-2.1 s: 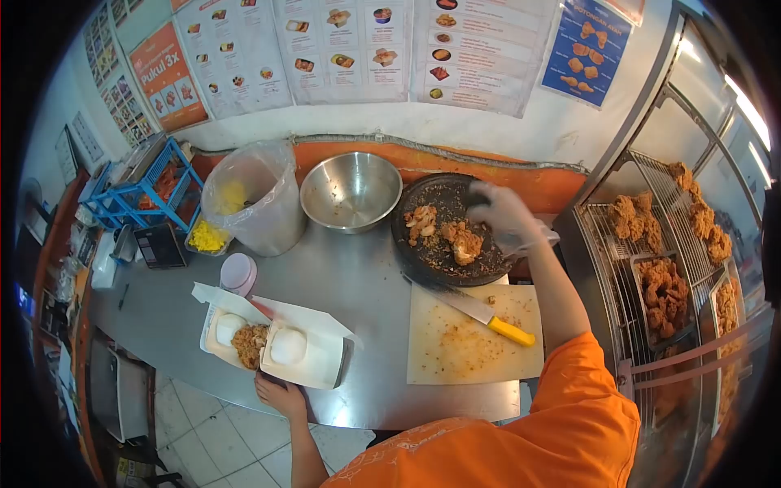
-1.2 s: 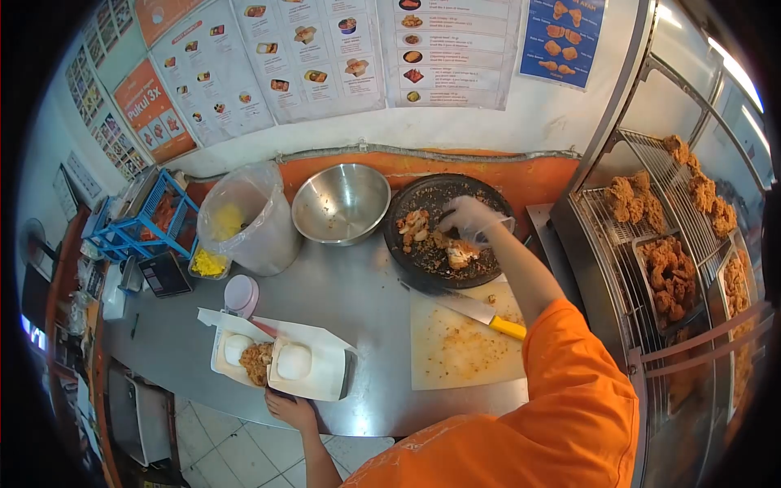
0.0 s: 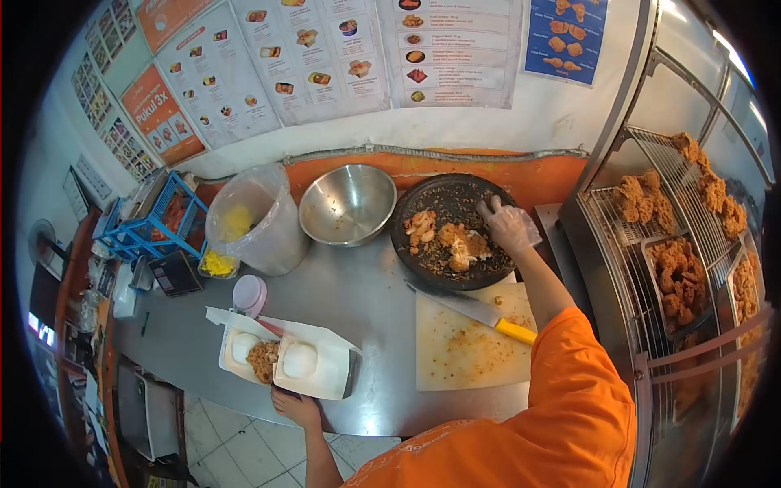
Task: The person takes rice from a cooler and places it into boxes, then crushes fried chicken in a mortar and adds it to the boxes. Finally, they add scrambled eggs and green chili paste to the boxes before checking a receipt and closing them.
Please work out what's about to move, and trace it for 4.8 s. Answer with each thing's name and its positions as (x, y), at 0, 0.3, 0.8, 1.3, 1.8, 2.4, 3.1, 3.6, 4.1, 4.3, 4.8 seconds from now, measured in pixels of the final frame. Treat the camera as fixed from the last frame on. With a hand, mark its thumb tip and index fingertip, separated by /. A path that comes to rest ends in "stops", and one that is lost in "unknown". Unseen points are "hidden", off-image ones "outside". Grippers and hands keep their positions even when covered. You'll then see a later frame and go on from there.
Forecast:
black stone pestle: (492, 206) (491, 212) (457, 257) (494, 211) (501, 221) stops
large crushed fried chicken piece: (463, 245) (463, 245) (463, 245) (463, 245) (459, 257) (457, 258) (468, 255) (468, 255) (456, 254) stops
right hand: (497, 223)/(485, 206) (504, 233)/(494, 207) (459, 264)/(460, 237) (500, 231)/(494, 209) (447, 244)/(446, 224) (467, 297)/(451, 238) (457, 296)/(468, 302) (499, 292)/(501, 291) (451, 254)/(464, 222) (444, 267)/(450, 233) (447, 265)/(450, 238)

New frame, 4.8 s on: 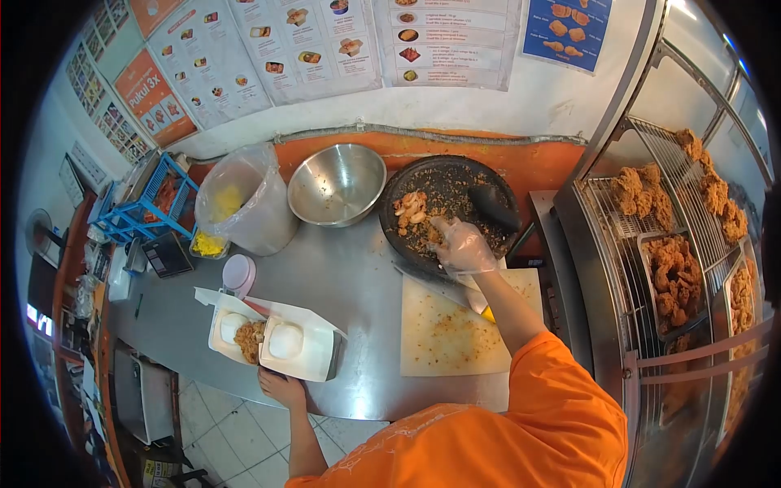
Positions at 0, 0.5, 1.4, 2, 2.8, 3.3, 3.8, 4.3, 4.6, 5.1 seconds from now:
large crushed fried chicken piece: (441, 235) (446, 218) (306, 354) (313, 350) (313, 350) (306, 355) (310, 352) (309, 353) (311, 348) (317, 350)
left hand: (285, 366)/(260, 366) (287, 368)/(260, 365) (291, 373)/(282, 373) (296, 375)/(289, 376) (295, 375)/(289, 374) (294, 375)/(288, 375) (295, 375)/(289, 376) (296, 374)/(290, 375) (296, 376)/(289, 373) (310, 387)/(312, 386)
right hand: (435, 248)/(439, 220) (440, 228)/(446, 210) (311, 368)/(299, 344) (343, 382)/(341, 371) (355, 361)/(349, 356) (308, 346)/(304, 338) (303, 362)/(305, 351) (301, 361)/(303, 351) (307, 364)/(312, 357) (401, 253)/(413, 247)

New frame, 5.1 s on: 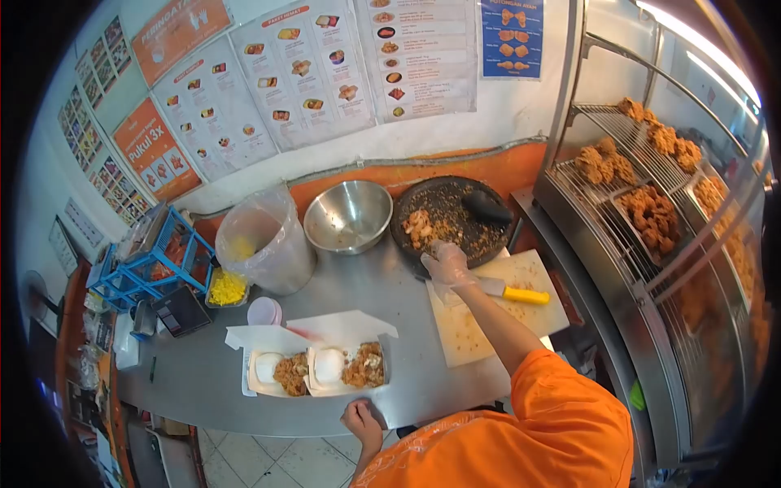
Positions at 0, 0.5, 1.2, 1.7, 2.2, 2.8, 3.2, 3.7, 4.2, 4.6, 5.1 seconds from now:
small fried chicken scraps: (417, 227) (417, 201) stops
sliding glass warmer door: hidden hidden hidden hidden hidden (714, 301) (714, 301) (714, 301) (714, 301) (714, 301) (758, 307)
right hand: (424, 256)/(432, 250) (403, 206)/(429, 195) (437, 247)/(441, 240) (407, 252)/(409, 237) (439, 246)/(465, 231) (410, 215)/(442, 211) (422, 211)/(434, 200) (448, 234)/(444, 217) (474, 246)/(466, 250) (632, 262)/(630, 262) (720, 238)/(721, 232)

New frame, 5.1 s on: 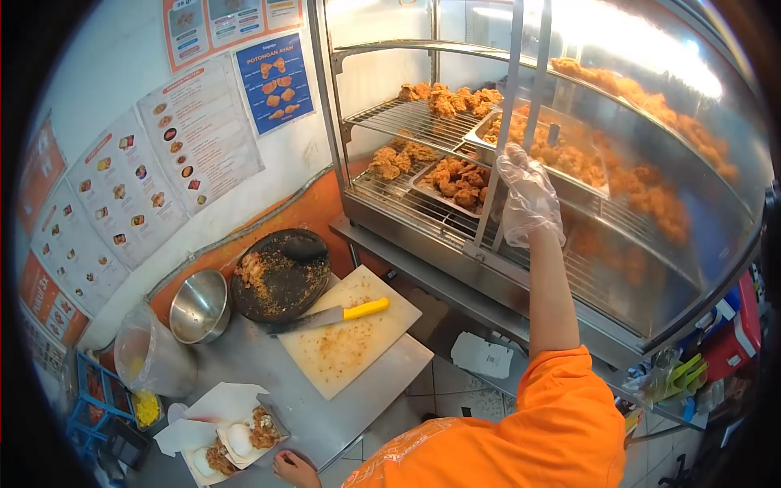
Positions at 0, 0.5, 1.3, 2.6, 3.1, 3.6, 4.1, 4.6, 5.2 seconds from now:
sliding glass warmer door: (622, 183) (546, 148) (430, 140) stops
white paper receipt: (195, 476) (195, 476) (195, 476) (195, 476) (195, 476) (195, 476) (195, 476) (191, 466) outside
left hand: (288, 452)/(285, 453) (288, 453)/(287, 457) (290, 452)/(288, 457) (279, 465)/(282, 463) outside outside outside (198, 472)/(188, 467) outside/(134, 477)
right hand: (503, 157)/(510, 150) (458, 143)/(455, 137) (555, 193)/(571, 189) (488, 195)/(535, 183) (290, 405)/(291, 396) (217, 438)/(230, 434) (224, 438)/(234, 427) (234, 476)/(241, 475) (182, 471)/(184, 470)

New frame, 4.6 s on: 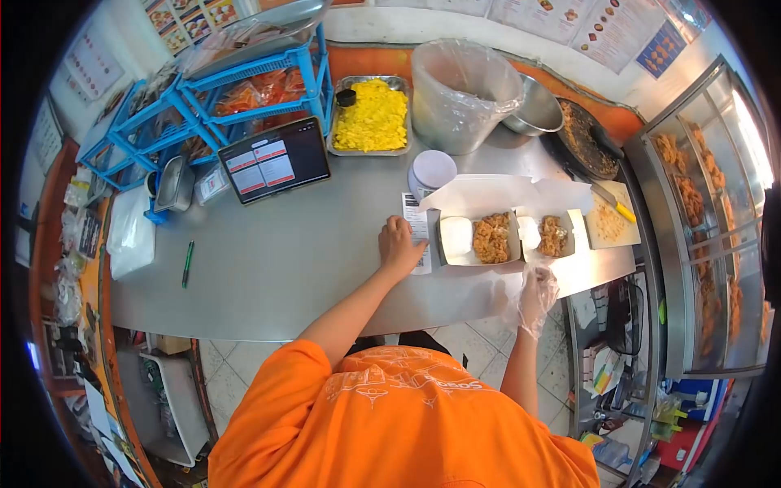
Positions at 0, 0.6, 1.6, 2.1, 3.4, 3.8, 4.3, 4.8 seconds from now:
white paper receipt: (417, 232) (383, 254) (404, 233) (319, 250) stops
small black scoop cup: (347, 98) (347, 98) (347, 98) (347, 98) (353, 118) (340, 140) (338, 146) (369, 120)
left hand: (420, 243)/(409, 231) (388, 254)/(377, 215) (393, 251)/(396, 229) (318, 251)/(313, 237) stops
right hand: (534, 269)/(535, 272) (521, 239)/(517, 238) (451, 157)/(448, 159) (359, 96)/(358, 93) (361, 136)/(351, 118) (346, 149)/(339, 133) (335, 146)/(338, 139) (368, 119)/(367, 115)

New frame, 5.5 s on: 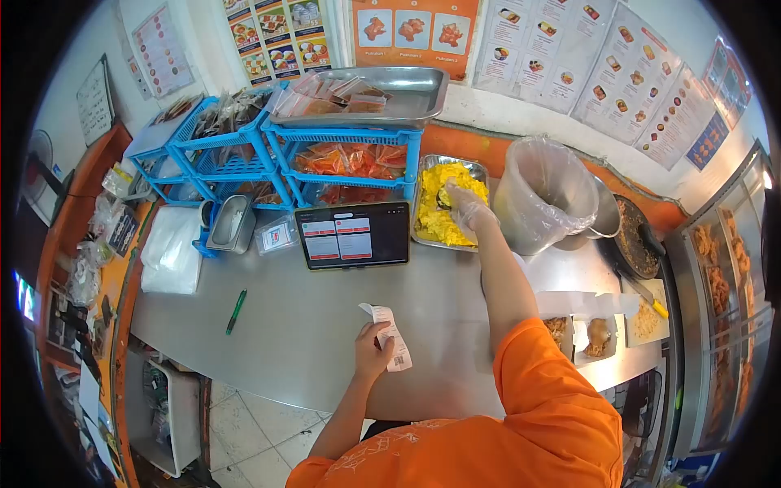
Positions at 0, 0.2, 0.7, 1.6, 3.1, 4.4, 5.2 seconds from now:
small black scoop cup: (445, 198) (452, 198) (463, 209) (452, 194) (471, 199) (582, 315) (442, 226)
portion of scrambled egg: hidden hidden hidden (453, 192) (465, 198) (544, 323) (544, 323)
right hand: (448, 186)/(448, 194) (456, 183)/(451, 192) (461, 195)/(454, 198) (451, 184)/(447, 190) (473, 192)/(466, 197) (599, 310)/(580, 308) (438, 239)/(444, 214)

